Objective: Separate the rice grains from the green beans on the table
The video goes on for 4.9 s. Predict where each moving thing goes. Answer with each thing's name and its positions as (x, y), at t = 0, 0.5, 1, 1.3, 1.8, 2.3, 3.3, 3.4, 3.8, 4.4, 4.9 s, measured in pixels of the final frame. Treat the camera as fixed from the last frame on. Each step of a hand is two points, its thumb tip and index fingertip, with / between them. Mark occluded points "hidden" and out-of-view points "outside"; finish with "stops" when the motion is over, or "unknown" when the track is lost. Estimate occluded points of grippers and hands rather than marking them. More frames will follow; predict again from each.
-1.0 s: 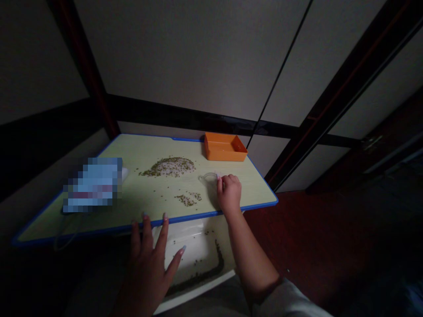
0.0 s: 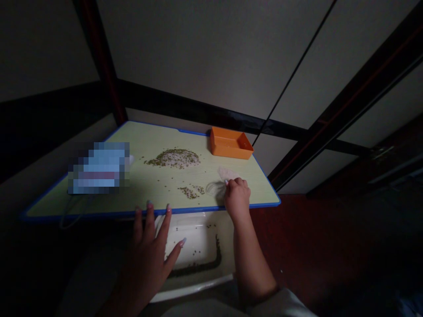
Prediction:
clear plastic protractor: (216, 188) (212, 189) (211, 191) (211, 192) (212, 194) (208, 196) (211, 193) (210, 193) (209, 192) stops
right hand: (228, 184)/(225, 188) (222, 185)/(220, 189) (221, 185)/(219, 191) (220, 186)/(218, 192) (221, 187)/(219, 193) (218, 188)/(217, 195) (221, 187)/(220, 193) (220, 188)/(218, 194) (219, 187)/(218, 194) stops

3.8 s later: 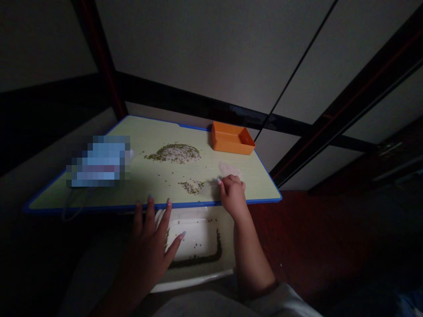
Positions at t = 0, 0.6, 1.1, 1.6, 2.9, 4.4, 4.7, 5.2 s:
clear plastic protractor: (210, 187) (210, 186) (207, 186) (200, 188) (212, 179) (200, 185) (203, 186) (195, 192)
right hand: (219, 182)/(218, 189) (219, 182)/(218, 189) (217, 182)/(216, 189) (208, 183)/(210, 189) (224, 177)/(221, 184) (208, 182)/(208, 191) (211, 181)/(211, 191) (203, 188)/(206, 201)

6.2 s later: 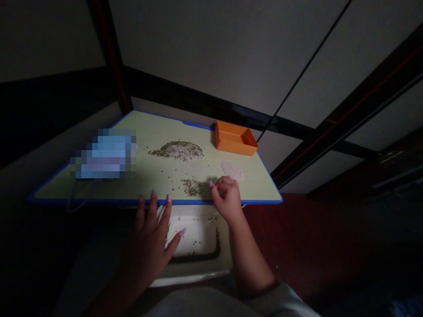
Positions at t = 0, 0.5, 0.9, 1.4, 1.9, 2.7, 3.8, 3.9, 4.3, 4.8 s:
clear plastic protractor: (205, 188) (203, 190) (202, 191) (205, 188) (203, 190) (198, 185) (199, 183) (197, 183) (196, 183) (186, 180)
right hand: (211, 184)/(214, 197) (210, 187)/(213, 199) (209, 188)/(213, 199) (213, 185)/(215, 197) (209, 186)/(213, 199) (206, 182)/(207, 189) (206, 180)/(207, 187) (205, 180)/(206, 188) (204, 179)/(205, 188) (194, 177)/(198, 184)

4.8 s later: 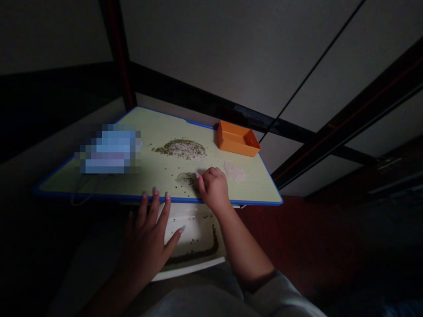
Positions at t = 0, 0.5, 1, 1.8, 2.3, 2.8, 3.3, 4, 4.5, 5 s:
clear plastic protractor: (188, 179) (189, 178) (185, 174) (180, 175) (179, 180) (177, 170) (173, 172) (159, 174) (161, 176) (164, 182)
right hand: (197, 176)/(200, 183) (197, 175)/(200, 183) (194, 173)/(197, 180) (188, 172)/(193, 176) (188, 177)/(193, 182) (187, 173)/(191, 178) (179, 176)/(182, 176) (170, 181)/(167, 170) (178, 185)/(170, 175) (178, 188)/(174, 182)

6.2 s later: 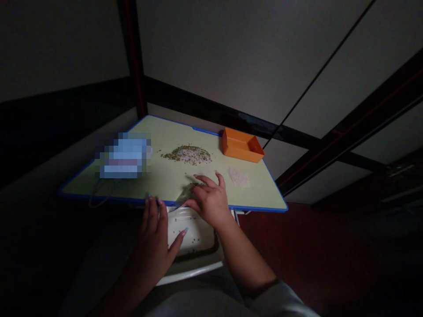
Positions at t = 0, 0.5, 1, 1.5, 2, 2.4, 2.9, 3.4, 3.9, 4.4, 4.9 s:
clear plastic protractor: (183, 197) (201, 173) (195, 174) (197, 176) (195, 177) (193, 177) (194, 176) (189, 179) (185, 180) (183, 181) (181, 181)
right hand: (183, 200)/(189, 195) (208, 179)/(206, 185) (205, 178)/(203, 184) (210, 178)/(208, 185) (205, 180)/(203, 186) (203, 179)/(202, 185) (201, 177)/(204, 184) (195, 178)/(199, 184) (190, 178)/(195, 185) stops

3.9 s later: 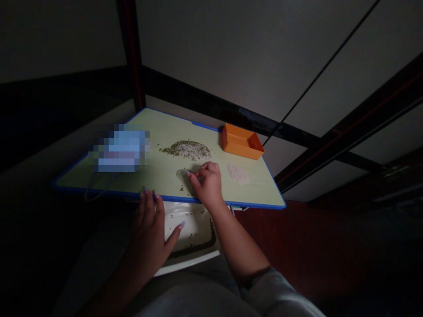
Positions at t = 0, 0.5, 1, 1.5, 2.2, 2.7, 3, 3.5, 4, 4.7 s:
clear plastic protractor: (184, 175) (181, 176) (180, 176) (177, 178) (174, 184) (173, 186) (174, 185) (173, 186) (172, 181) (195, 186)
right hand: (189, 174)/(194, 180) (187, 174)/(193, 179) (186, 174)/(191, 178) (183, 175)/(189, 178) (178, 177)/(185, 181) (177, 179)/(184, 182) (179, 179)/(184, 183) (179, 178)/(185, 183) (184, 176)/(188, 182) (203, 182)/(206, 189)

